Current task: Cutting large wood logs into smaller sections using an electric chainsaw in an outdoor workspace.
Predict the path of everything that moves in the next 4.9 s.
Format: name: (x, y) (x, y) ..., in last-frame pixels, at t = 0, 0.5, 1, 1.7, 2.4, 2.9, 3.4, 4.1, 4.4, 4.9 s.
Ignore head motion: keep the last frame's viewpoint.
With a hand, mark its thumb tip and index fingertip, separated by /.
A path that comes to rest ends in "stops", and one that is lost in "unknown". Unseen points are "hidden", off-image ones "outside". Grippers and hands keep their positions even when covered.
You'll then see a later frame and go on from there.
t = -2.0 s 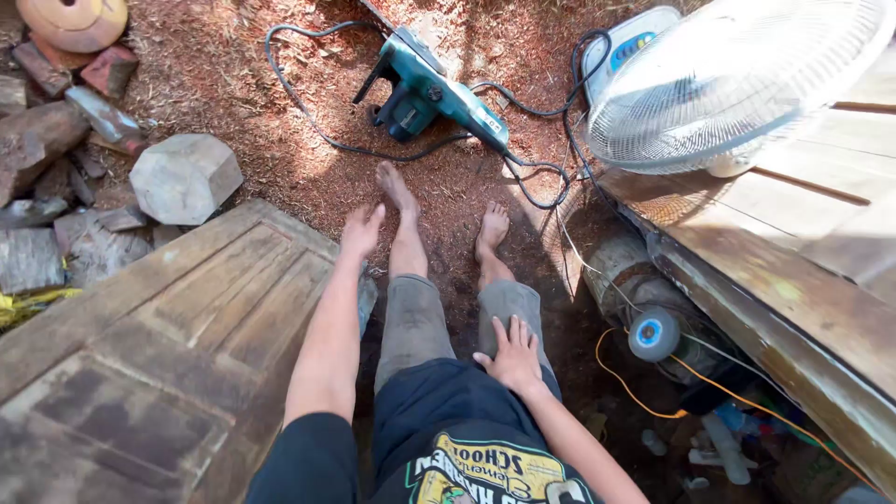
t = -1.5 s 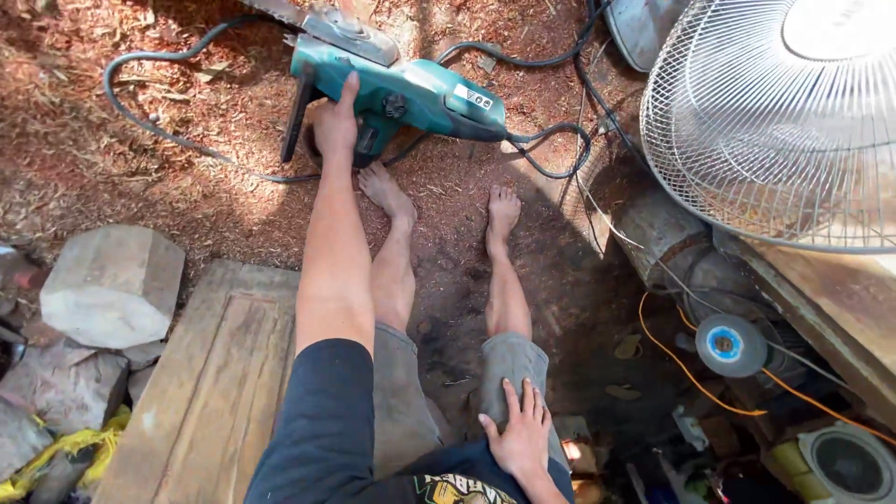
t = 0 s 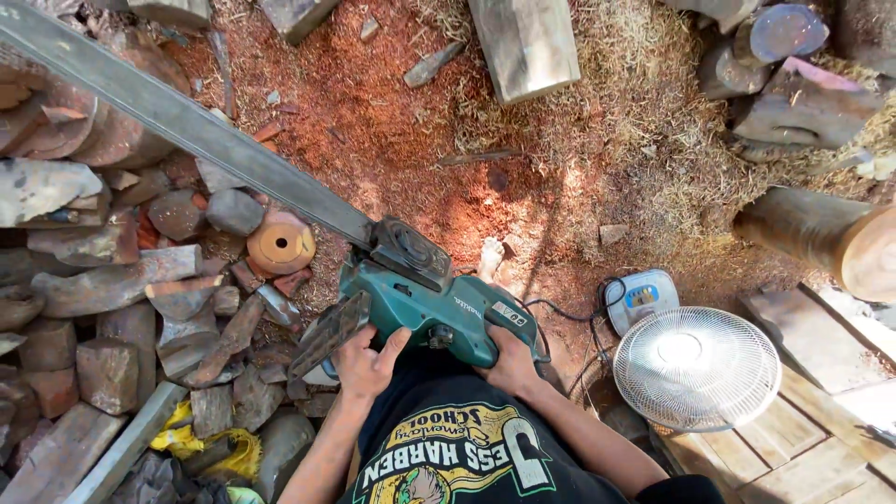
teal electric chainsaw: (420, 301) (301, 70) outside outside outside outside outside outside outside outside
left hand: (406, 330)/(392, 315) (292, 99)/(281, 114) outside outside outside outside outside outside outside outside
right hand: (473, 362)/(485, 338) (362, 238)/(398, 219) (285, 46)/(330, 50) outside outside outside outside outside outside outside

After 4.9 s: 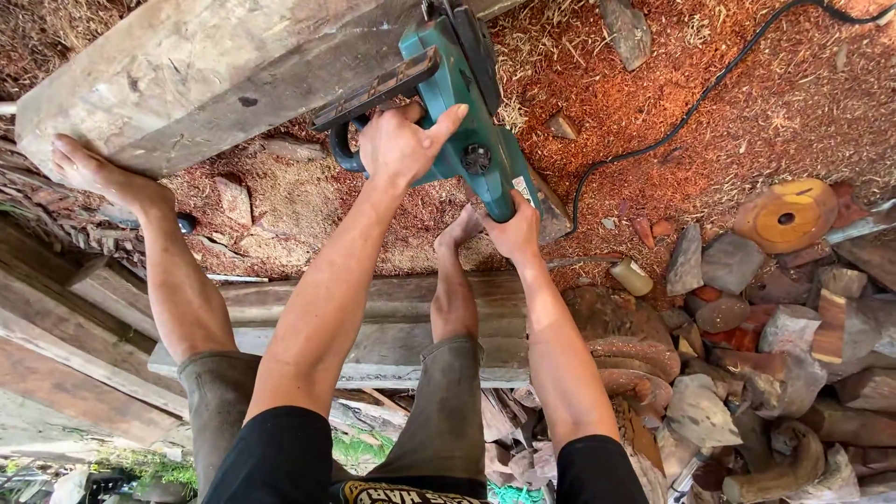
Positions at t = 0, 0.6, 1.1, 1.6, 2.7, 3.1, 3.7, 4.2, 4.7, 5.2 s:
teal electric chainsaw: (454, 112) (455, 115) (452, 113) (451, 109) (444, 103) (453, 120) (460, 131) (462, 139) stops
left hand: (465, 115)/(423, 136) (467, 118)/(425, 140) (462, 105)/(413, 139) (456, 80)/(410, 108) (428, 49)/(393, 71) (447, 77)/(407, 94) (459, 99)/(416, 110) (468, 108)/(424, 120) (469, 115)/(427, 120) (473, 117)/(434, 133)
right hand: (484, 212)/(497, 199) (480, 218)/(492, 204) (482, 223)/(495, 204) (481, 227)/(494, 212) (466, 231)/(487, 218) (479, 232)/(494, 216) (486, 229)/(497, 211) stops

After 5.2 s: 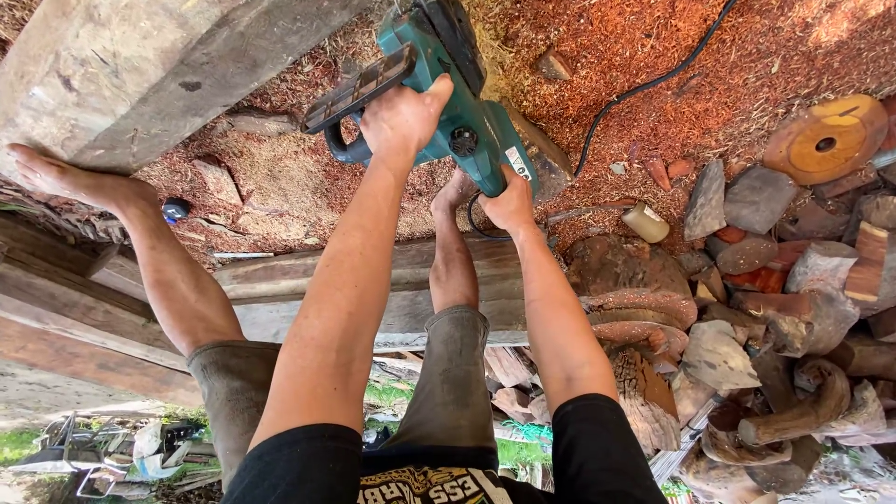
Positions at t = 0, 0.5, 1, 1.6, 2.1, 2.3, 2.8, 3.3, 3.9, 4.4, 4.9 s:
teal electric chainsaw: (442, 105) (443, 102) (443, 101) (438, 95) (437, 98) (443, 104) (442, 99) (441, 93) (445, 96) (401, 55) (408, 59)
left hand: (444, 80)/(406, 101) (441, 77)/(404, 90) (431, 64)/(392, 83) (424, 46)/(384, 65) (434, 56)/(385, 69) (441, 68)/(395, 75) (441, 61)/(394, 63) (442, 57)/(398, 64) (445, 53)/(401, 71) outside/(338, 12) (407, 18)/(355, 32)
right hand: (484, 194)/(490, 172) (486, 199)/(492, 171) (481, 205)/(492, 184) (473, 216)/(490, 191) (470, 202)/(494, 189) (480, 191)/(493, 183) (482, 183)/(492, 171) (485, 191)/(491, 175) (479, 185)/(488, 174) (454, 162)/(462, 141) (456, 166)/(467, 148)

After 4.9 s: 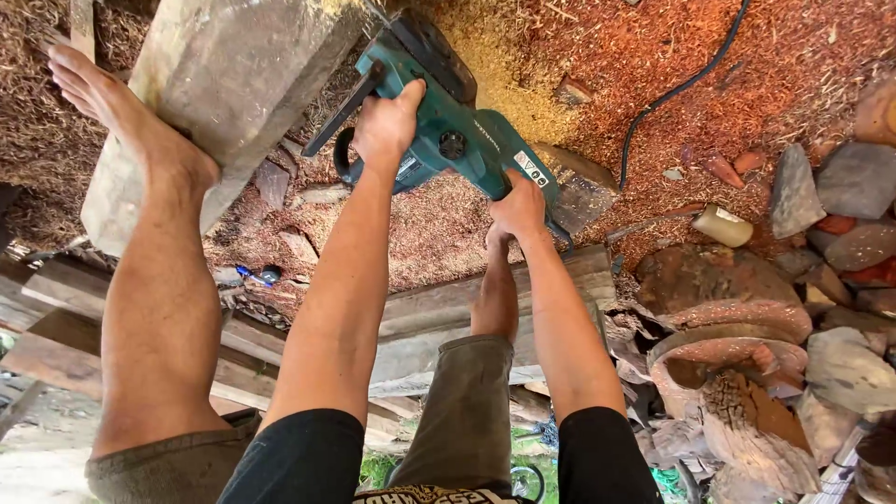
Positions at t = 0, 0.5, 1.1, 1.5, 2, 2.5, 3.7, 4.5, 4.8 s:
teal electric chainsaw: (431, 115) (432, 113) (430, 111) (429, 111) (427, 105) (425, 101) stops
left hand: (420, 83)/(384, 104) (419, 78)/(390, 95) (418, 70)/(384, 88) (417, 69)/(389, 90) (414, 63)/(384, 86) (408, 55)/(374, 81) (413, 50)/(395, 82) (413, 49)/(390, 76) (412, 49)/(382, 73)
right hand: (492, 200)/(500, 181) (491, 195)/(497, 174) (493, 192)/(496, 176) (490, 192)/(496, 174) (488, 188)/(495, 171) (487, 186)/(491, 168) stops

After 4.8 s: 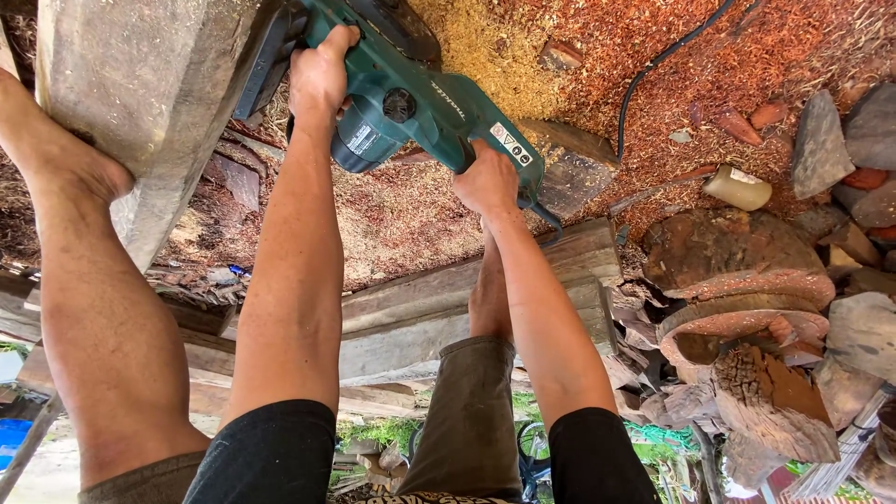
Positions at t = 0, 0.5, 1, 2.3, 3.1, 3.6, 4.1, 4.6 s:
long faceted wood log: (140, 87) (140, 87) (140, 87) (140, 87) (117, 112) (149, 85) (155, 70) (146, 65)
left hand: (354, 31)/(328, 61) (353, 30)/(330, 62) (352, 28)/(331, 62) (163, 87)/(143, 107) outside outside outside outside

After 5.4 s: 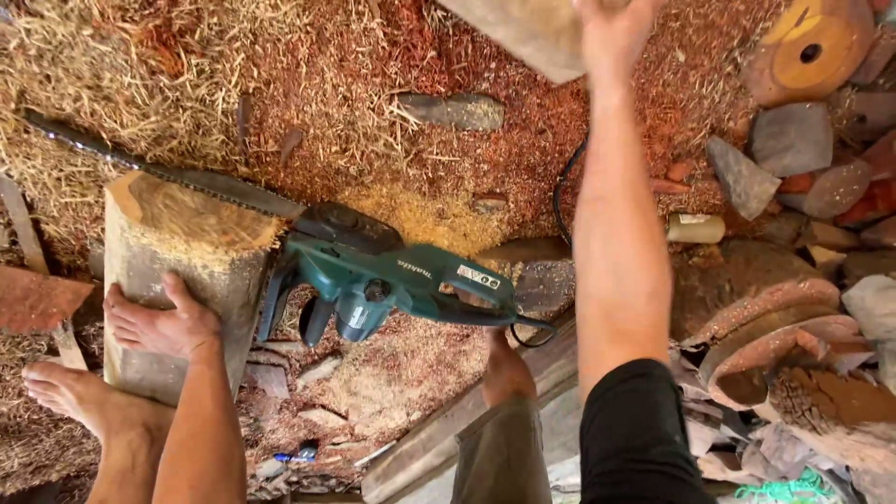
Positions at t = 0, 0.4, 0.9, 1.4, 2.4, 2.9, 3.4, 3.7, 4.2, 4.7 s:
teal electric chainsaw: (356, 272) (356, 272) (356, 272) (356, 272) (356, 272) (356, 272) (352, 272) (370, 299) (389, 489) outside
long faceted wood log: (175, 315) (172, 320) (163, 336) (183, 347) (192, 373) (192, 373) (193, 399) (204, 403) (220, 403) (162, 496)
short sawn log section: (539, 28) outside outside hidden hidden hidden hidden hidden hidden hidden
left hand: (165, 272)/(111, 285) (166, 277)/(110, 289) (171, 266)/(111, 281) (181, 264)/(116, 275) outside outside (176, 431)/(142, 415) (193, 433)/(145, 414) (242, 432)/(169, 433) outside
right hand: outside (466, 33)/outside outside (498, 456)/(493, 431) (507, 485)/(508, 467) (479, 396)/(489, 375) (325, 262)/(332, 256) (353, 274)/(362, 290) (406, 496)/(392, 497) outside

